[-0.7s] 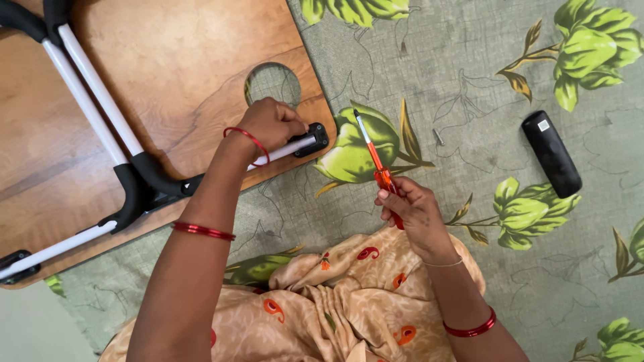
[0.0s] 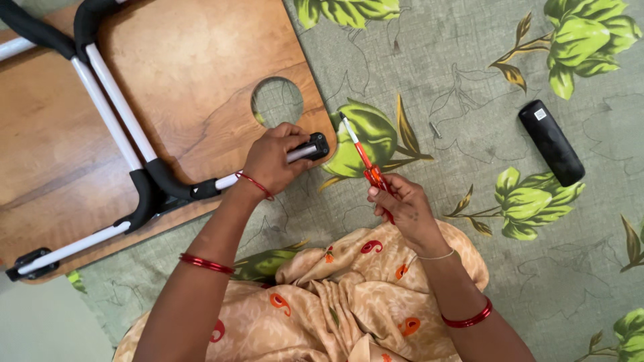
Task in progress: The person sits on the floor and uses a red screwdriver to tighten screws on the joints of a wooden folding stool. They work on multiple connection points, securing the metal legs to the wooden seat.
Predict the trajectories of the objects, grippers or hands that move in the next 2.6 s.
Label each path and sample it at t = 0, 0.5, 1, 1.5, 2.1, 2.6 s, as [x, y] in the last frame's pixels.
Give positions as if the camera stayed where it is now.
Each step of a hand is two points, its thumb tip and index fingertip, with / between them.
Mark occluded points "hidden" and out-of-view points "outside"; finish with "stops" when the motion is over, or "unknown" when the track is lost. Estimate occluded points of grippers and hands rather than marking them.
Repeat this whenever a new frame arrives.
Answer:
red screwdriver: [370, 171] [466, 130] [425, 106] [349, 123] [343, 110] [374, 114]
small metal screw: [435, 130] [435, 130] hidden hidden [322, 134] hidden
left hand: [309, 165]/[308, 140] [309, 163]/[307, 139] [308, 159]/[309, 135] [308, 137]/[309, 114] [310, 138]/[311, 115] [302, 141]/[298, 112]
right hand: [372, 190]/[370, 184] [444, 158]/[458, 154] [432, 131]/[437, 124] [336, 153]/[342, 133] [326, 138]/[337, 115] [361, 136]/[371, 119]

